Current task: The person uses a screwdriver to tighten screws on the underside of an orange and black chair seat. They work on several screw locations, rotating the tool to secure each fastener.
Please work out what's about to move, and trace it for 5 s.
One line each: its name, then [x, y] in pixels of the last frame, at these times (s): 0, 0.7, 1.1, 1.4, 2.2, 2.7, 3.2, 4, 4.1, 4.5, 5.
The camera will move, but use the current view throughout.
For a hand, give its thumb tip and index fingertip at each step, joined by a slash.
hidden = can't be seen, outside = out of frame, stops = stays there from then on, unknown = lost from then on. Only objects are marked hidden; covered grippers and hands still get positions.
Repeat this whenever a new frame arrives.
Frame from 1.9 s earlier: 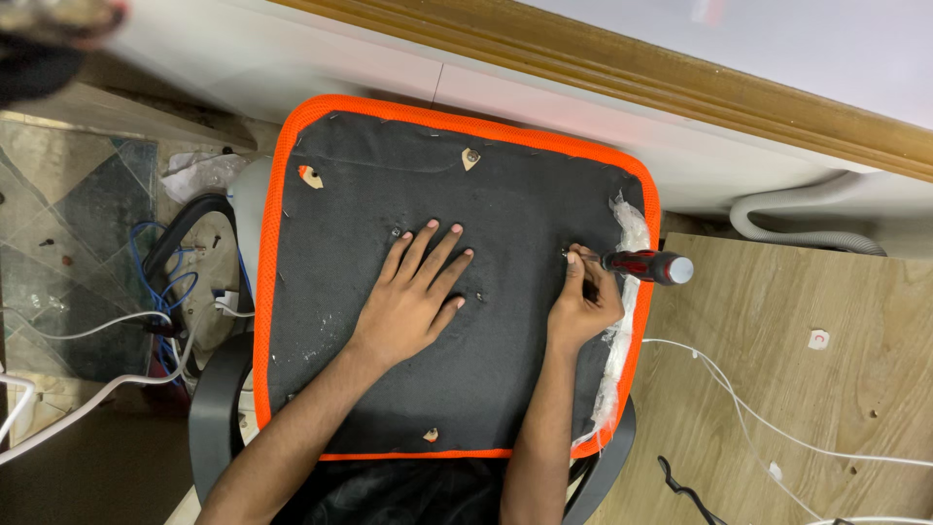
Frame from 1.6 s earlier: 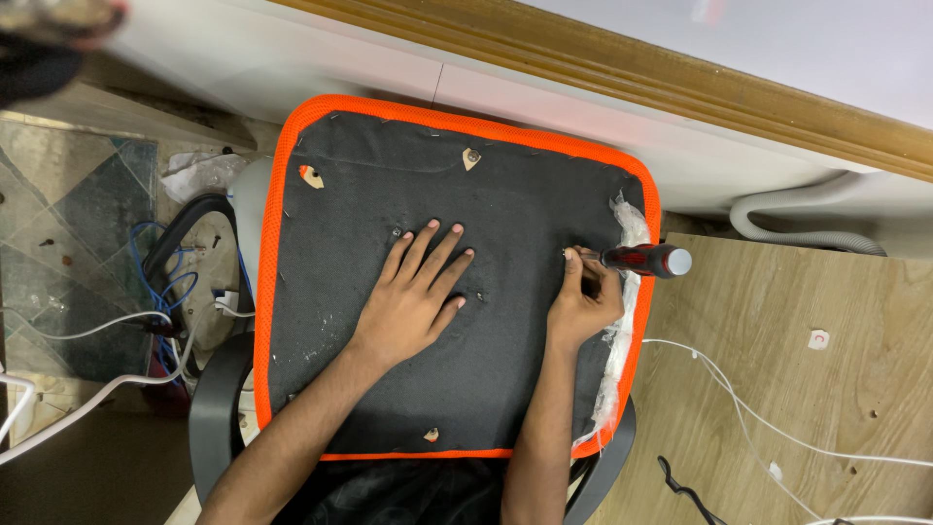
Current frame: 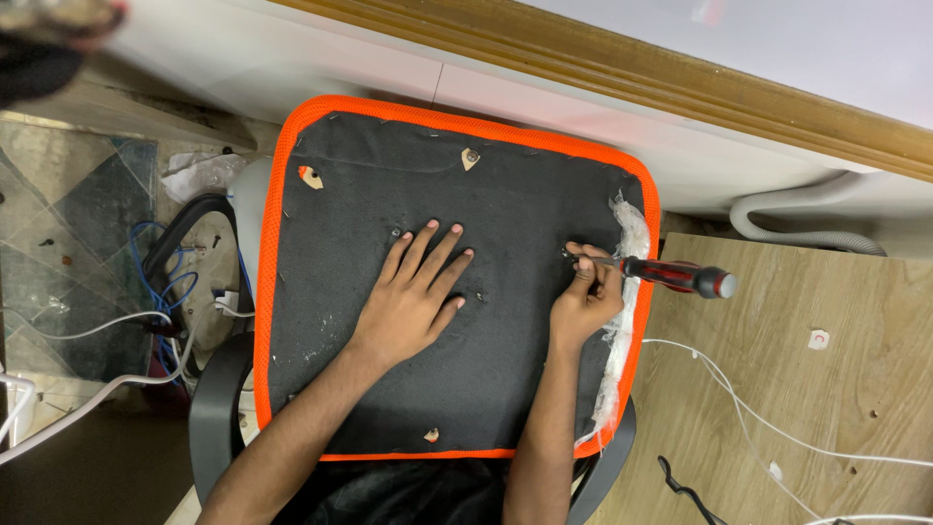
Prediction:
red and black screwdriver: [659, 273] [659, 257] [643, 259] [641, 272] [646, 271] [620, 241] [627, 247] [639, 280] [632, 284] [655, 270] [657, 267]

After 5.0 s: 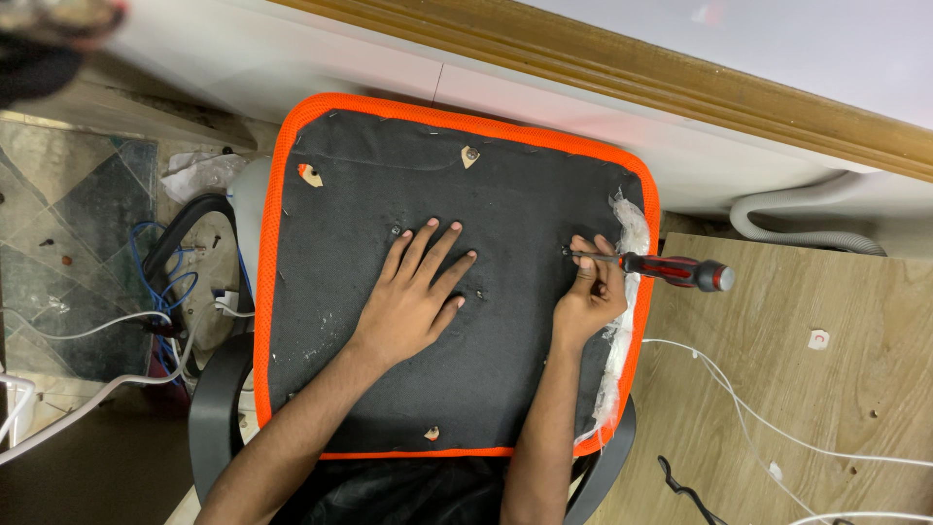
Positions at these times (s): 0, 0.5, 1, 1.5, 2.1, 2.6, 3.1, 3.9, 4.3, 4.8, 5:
red and black screwdriver: [657, 267] [643, 286] [659, 278] [664, 273] [669, 274] [654, 261] [644, 268] [647, 257] [635, 243] [634, 249] [624, 265]
left hand: [464, 299]/[469, 255] [465, 300]/[469, 256] [462, 299]/[467, 255] [455, 282]/[425, 217] [463, 287]/[433, 220] [461, 288]/[434, 226] [457, 289]/[431, 229] [447, 288]/[419, 228] stops
right hand: [588, 254]/[593, 239] [576, 250]/[588, 245] [584, 252]/[588, 247] [586, 252]/[595, 244] [590, 255]/[597, 255] [587, 259]/[595, 243] [575, 253]/[584, 254] [574, 247]/[572, 245] [564, 239]/[575, 240] [570, 244]/[578, 236] [562, 240]/[578, 244]

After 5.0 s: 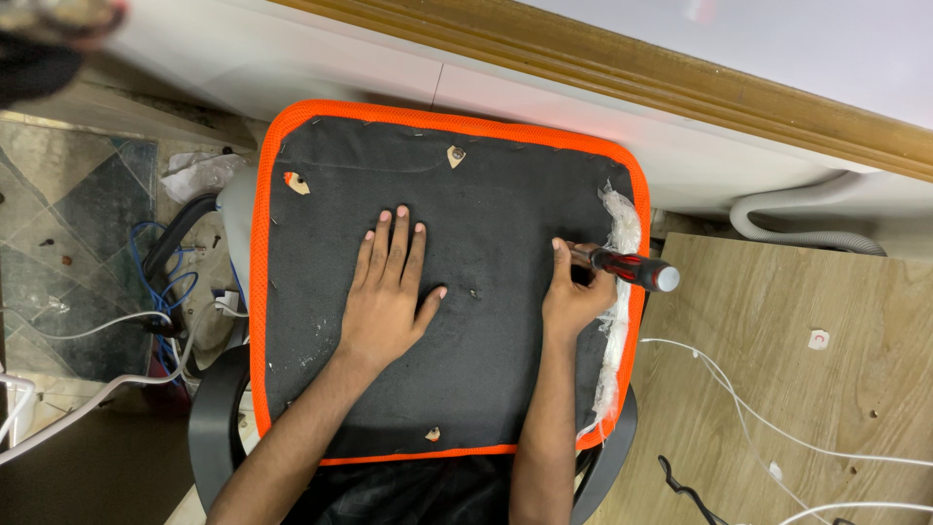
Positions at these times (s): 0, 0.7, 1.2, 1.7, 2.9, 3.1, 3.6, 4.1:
red and black screwdriver: [621, 265] [650, 273] [631, 297] [449, 330] [281, 425] [246, 445] [275, 423] [279, 421]
orange and black chair seat: [446, 283] [455, 287] [460, 288] stops
left hand: [445, 287]/[415, 228] [449, 304]/[431, 238] [344, 390]/[370, 346] [298, 390]/[296, 380] [297, 384]/[284, 380] [287, 381]/[280, 379] [292, 385]/[291, 374] [289, 389]/[289, 380]
right hand: [560, 240]/[575, 244] [578, 250]/[579, 252] [543, 279]/[544, 278] [388, 345]/[389, 343] [293, 392]/[286, 383] [287, 391]/[269, 384] [297, 389]/[286, 384] [289, 392]/[280, 388]

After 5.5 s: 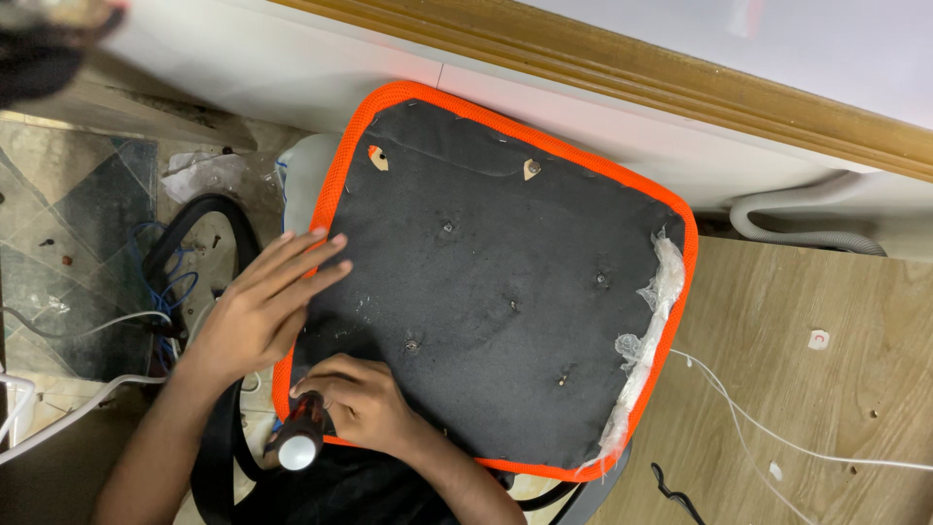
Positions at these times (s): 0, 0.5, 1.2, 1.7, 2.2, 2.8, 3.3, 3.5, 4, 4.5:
red and black screwdriver: [303, 426] [317, 403] [304, 405] [339, 369] [398, 301] [430, 238] [430, 232] [429, 231] [428, 231] [422, 231]
left hand: [309, 304]/[346, 272] [414, 273]/[419, 192] [412, 274]/[416, 195] [414, 274]/[417, 194] [401, 268]/[408, 190] [397, 248]/[422, 212] [387, 238]/[415, 209] [385, 238]/[414, 209] [384, 239]/[412, 209] [376, 241]/[404, 209]
right hand: [318, 389]/[302, 389] [316, 381]/[300, 381] [309, 391]/[302, 386] [328, 378]/[297, 365] [370, 342]/[362, 318] [434, 274]/[438, 260] [303, 384]/[317, 373] [311, 402]/[309, 387] [317, 400]/[313, 387] [316, 402]/[317, 392]

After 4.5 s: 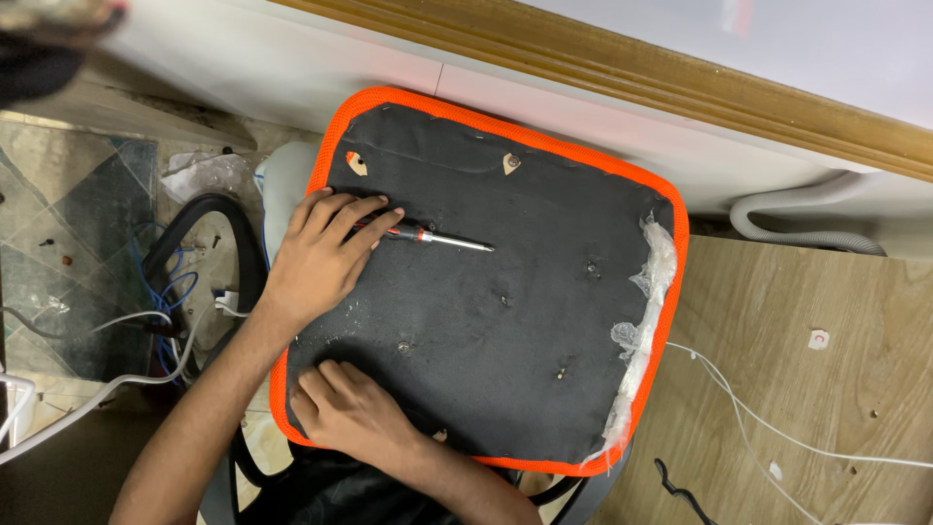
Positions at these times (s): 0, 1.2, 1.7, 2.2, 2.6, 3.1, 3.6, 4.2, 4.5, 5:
red and black screwdriver: [415, 233] [348, 193] [328, 180] [339, 185] [350, 194] [365, 209] [366, 209] [366, 209] [365, 208] [374, 208]
left hand: [371, 244]/[398, 212] [316, 224]/[283, 168] [303, 214]/[276, 170] [312, 220]/[299, 178] [325, 226]/[315, 185] [338, 240]/[339, 206] [340, 239]/[340, 207] [340, 239]/[339, 206] [339, 240]/[334, 202] [348, 240]/[346, 193]
right hand: [313, 405]/[314, 395] [314, 416]/[313, 406] [310, 407]/[316, 401] [309, 402]/[315, 399] [311, 420]/[303, 405] [309, 426]/[304, 411] [312, 423]/[311, 410] [308, 422]/[309, 415] [305, 426]/[301, 405] [311, 408]/[296, 395]

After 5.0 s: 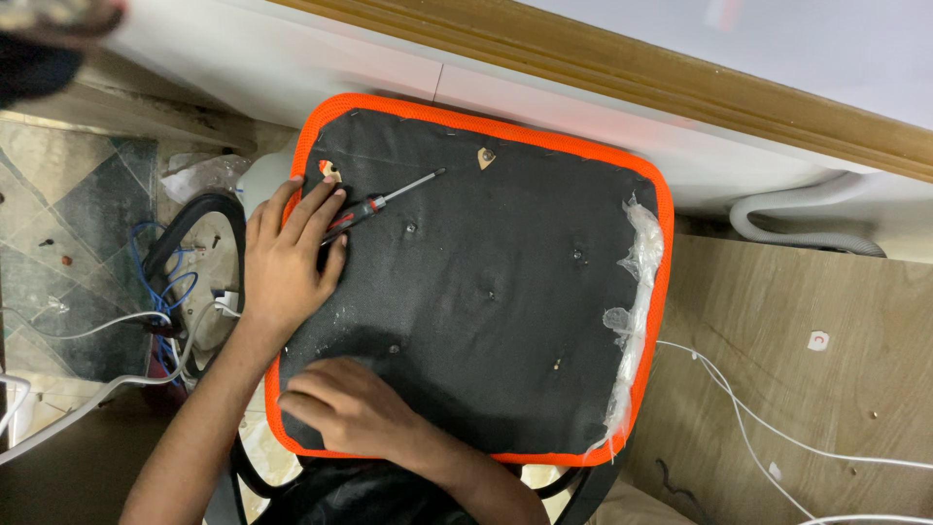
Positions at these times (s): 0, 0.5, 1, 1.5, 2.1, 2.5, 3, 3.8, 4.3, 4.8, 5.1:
red and black screwdriver: [366, 207] [368, 187] [367, 187] [364, 189] [340, 167] [294, 155] [306, 167] [298, 175] [303, 184] [315, 219] [412, 202]
small dark screw: hidden hidden hidden [503, 262] [502, 259] [406, 239] [346, 180] [335, 183] stops
left hand: [341, 239]/[338, 192] [354, 221]/[337, 185] [357, 225]/[337, 187] [354, 229]/[335, 192] [337, 209]/[313, 176] [298, 196]/[283, 175] [307, 207]/[289, 180] [300, 214]/[279, 181] [300, 223]/[276, 190] [301, 233]/[231, 201] [332, 229]/[317, 169]
right hand: [305, 405]/[290, 393] [494, 242]/[494, 232] [502, 250]/[498, 239] [503, 265]/[506, 258] [501, 261]/[509, 256] [411, 243]/[419, 236] [354, 192]/[358, 189] [336, 199]/[329, 185] [350, 191]/[341, 167] [375, 189]/[366, 171] [373, 194]/[365, 184]

